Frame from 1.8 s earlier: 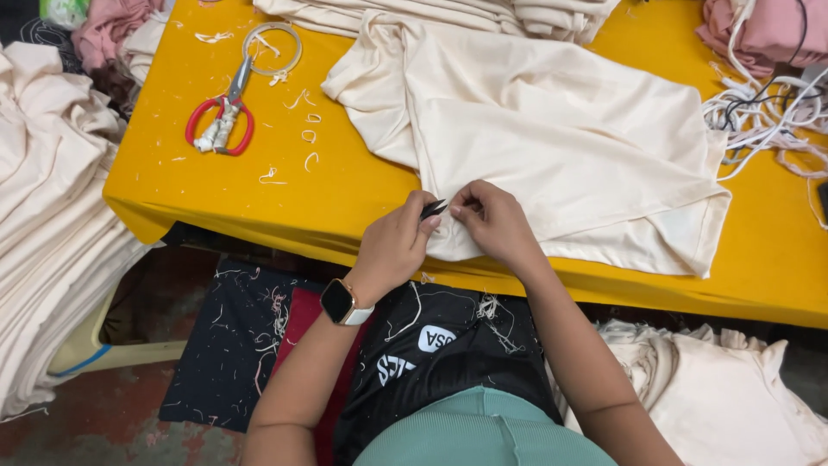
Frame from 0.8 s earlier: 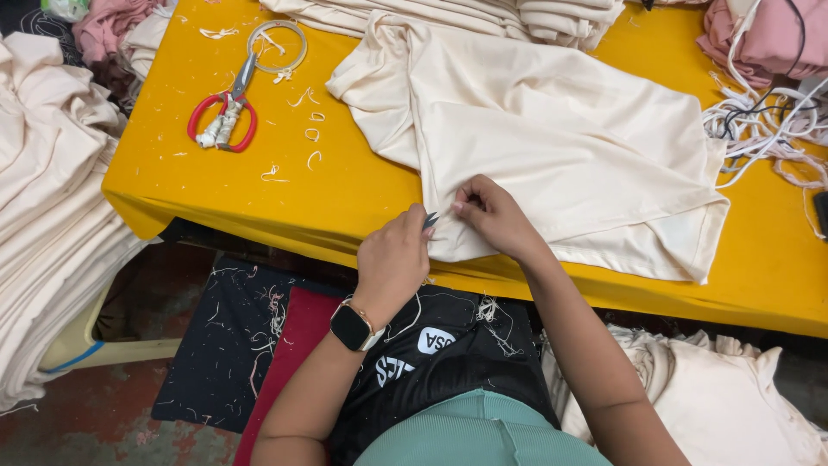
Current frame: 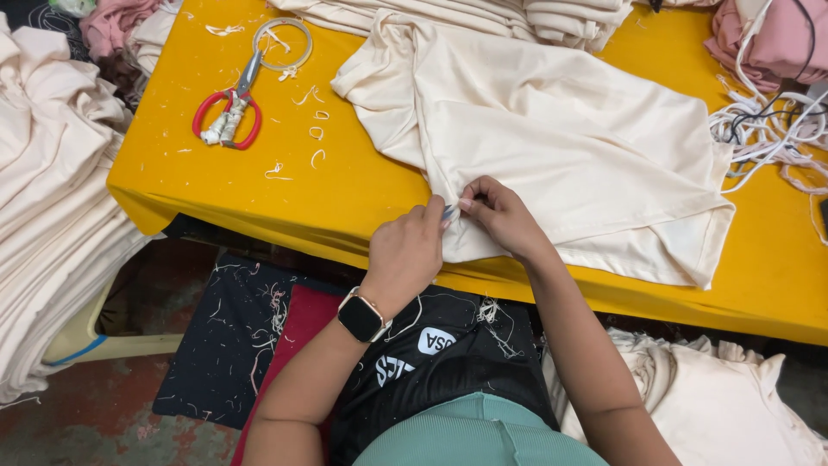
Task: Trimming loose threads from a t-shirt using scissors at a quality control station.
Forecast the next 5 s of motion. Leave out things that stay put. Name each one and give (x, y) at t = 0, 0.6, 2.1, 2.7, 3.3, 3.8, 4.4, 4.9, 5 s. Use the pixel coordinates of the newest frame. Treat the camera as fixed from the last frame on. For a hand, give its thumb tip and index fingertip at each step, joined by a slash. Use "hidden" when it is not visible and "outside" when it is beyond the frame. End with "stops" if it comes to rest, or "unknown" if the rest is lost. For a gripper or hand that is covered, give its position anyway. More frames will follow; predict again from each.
black thread snips: (446, 212) (447, 204) (445, 214) (421, 188) (464, 196) (467, 204) (500, 226) stops
left hand: (442, 222)/(438, 209) (437, 215)/(440, 204) (445, 221)/(443, 211) (438, 194)/(418, 187) (484, 198)/(469, 193) (487, 216)/(480, 193) (507, 232)/(500, 216) (507, 231)/(502, 217) (509, 233)/(506, 220)
right hand: (464, 201)/(461, 202) (472, 197)/(470, 199) (461, 202)/(462, 204) (456, 197)/(467, 191) (500, 212)/(499, 210) (516, 216)/(517, 218) (524, 221)/(523, 225) stops

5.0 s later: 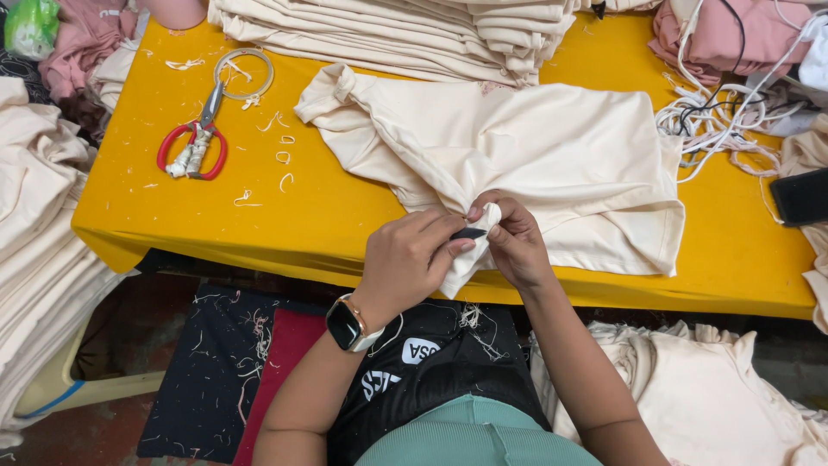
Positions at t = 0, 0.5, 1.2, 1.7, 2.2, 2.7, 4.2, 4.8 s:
left hand: (470, 240)/(467, 227) (470, 238)/(462, 225) (473, 240)/(470, 226) (464, 240)/(469, 226) (458, 241)/(465, 223) (464, 243)/(448, 225) (474, 239)/(462, 226) (477, 236)/(464, 224)

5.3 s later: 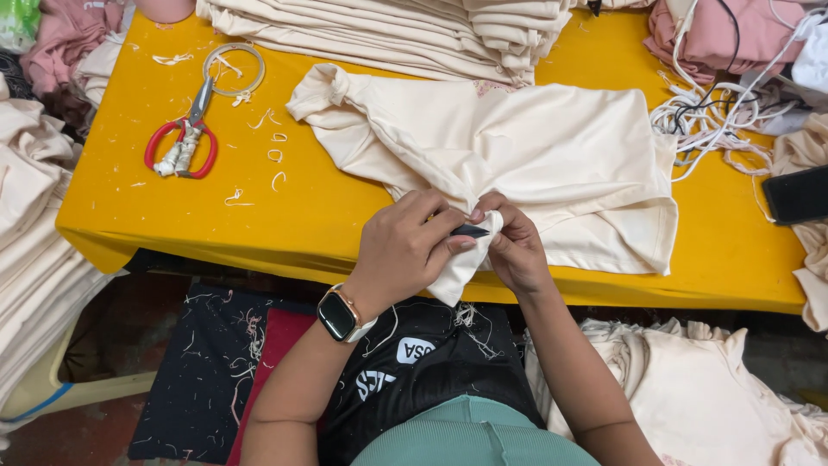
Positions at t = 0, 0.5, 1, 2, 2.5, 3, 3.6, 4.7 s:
black thread snips: (466, 232) (470, 236) (438, 222) (463, 237) (465, 238) (449, 233) (440, 219) (453, 244)
left hand: (475, 238)/(461, 224) (478, 243)/(467, 227) (470, 231)/(449, 224) (478, 245)/(461, 229) (476, 243)/(463, 230) (457, 238)/(458, 238) (456, 229)/(456, 217) (464, 254)/(452, 237)
right hand: (490, 235)/(492, 241) (490, 233)/(490, 238) (483, 224)/(482, 234) (496, 226)/(492, 239) (493, 226)/(489, 241) (487, 226)/(485, 240) (482, 237)/(478, 251) (486, 236)/(480, 252)

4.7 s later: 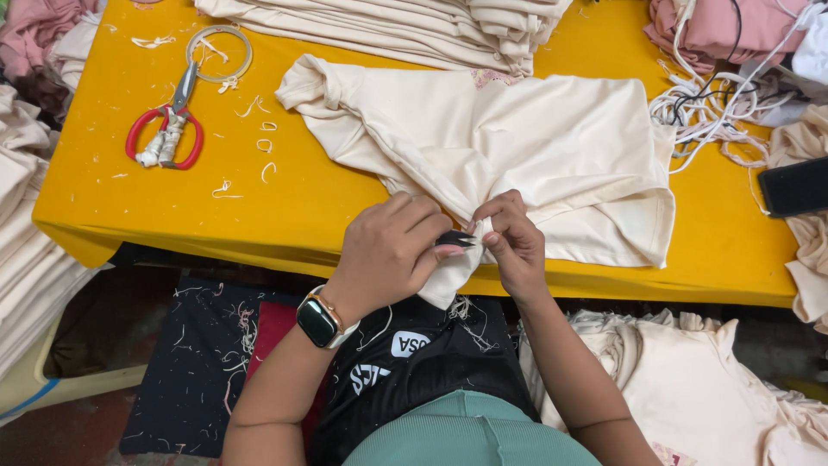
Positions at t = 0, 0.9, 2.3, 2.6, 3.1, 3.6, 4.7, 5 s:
black thread snips: (452, 239) (460, 241) (462, 234) (464, 237) (465, 241) (464, 240) (457, 241) (436, 221)
left hand: (463, 250)/(451, 232) (464, 247)/(452, 233) (474, 243)/(460, 228) (474, 245)/(461, 230) (476, 246)/(463, 234) (474, 245)/(461, 233) (474, 244)/(470, 247) (465, 237)/(458, 222)

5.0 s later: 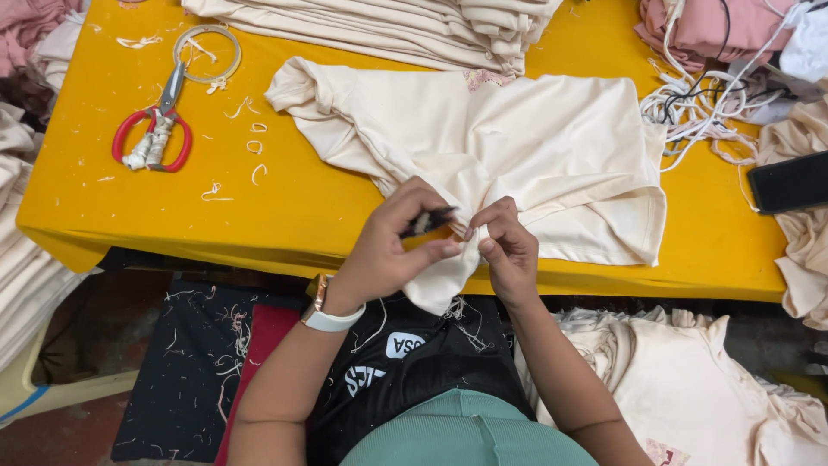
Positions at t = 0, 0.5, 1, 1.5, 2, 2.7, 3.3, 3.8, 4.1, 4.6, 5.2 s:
cream t-shirt: (484, 158) (484, 158) (483, 159) (487, 157) (487, 159) (486, 160) (483, 161) (495, 162) (495, 164) (476, 180) (472, 186)
black thread snips: (427, 221) (442, 225) (459, 240) (429, 216) (431, 221) (426, 231) (444, 229) (249, 173) (241, 179) stops
left hand: (457, 238)/(450, 222) (468, 240)/(451, 220) (469, 250)/(452, 237) (458, 243)/(453, 225) (457, 233)/(457, 223) (456, 237)/(447, 227) (464, 240)/(457, 224) (273, 192)/(253, 170) (384, 223)/(399, 214) (232, 222)/(215, 221) (242, 206)/(232, 191)
right hand: (480, 238)/(476, 256) (486, 239)/(473, 251) (488, 239)/(475, 254) (484, 235)/(474, 250) (480, 243)/(472, 256) (483, 244)/(470, 256) (480, 241)/(469, 255) (442, 161)/(446, 182) (413, 199)/(427, 159) (632, 265)/(654, 256) (663, 269)/(650, 269)

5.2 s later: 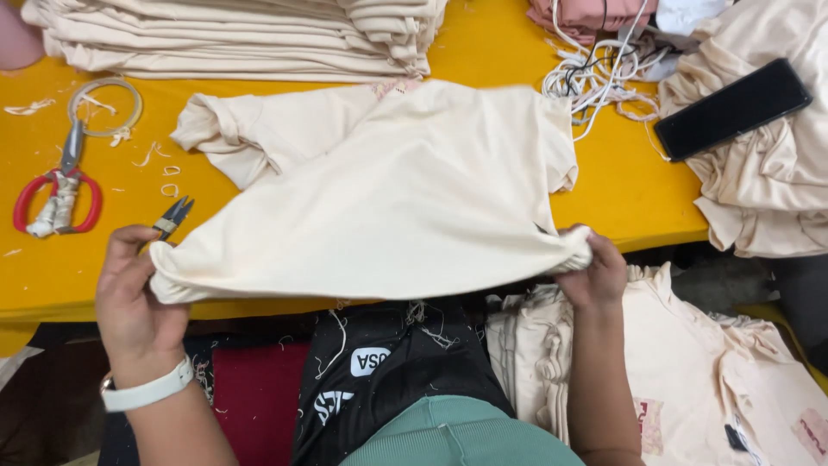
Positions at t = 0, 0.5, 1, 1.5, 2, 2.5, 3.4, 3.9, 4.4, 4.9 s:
cream t-shirt: (388, 192) (393, 155) (402, 156) (415, 156) (411, 159) (417, 173) (389, 179) (405, 143) (390, 145) (387, 143)
red-handled scissors: (62, 188) (62, 188) (62, 188) (62, 188) (62, 188) (62, 188) (62, 188) (67, 179) (86, 150) (383, 228)
left hand: (158, 255)/(144, 241) (81, 221)/(99, 196) (98, 226)/(118, 193) (177, 238)/(159, 186) (205, 262)/(179, 200) (238, 261)/(249, 222) (145, 229)/(120, 194) (57, 160)/(39, 162) (111, 186)/(77, 163) (394, 246)/(383, 228)
right hand: (587, 235)/(575, 237) (635, 215)/(624, 197) (662, 206)/(650, 188) (694, 178)/(671, 150) (681, 173)/(657, 140) (669, 179)/(666, 191) (654, 215)/(628, 238) (544, 250)/(574, 182) (447, 247)/(489, 182) (439, 243)/(452, 203)

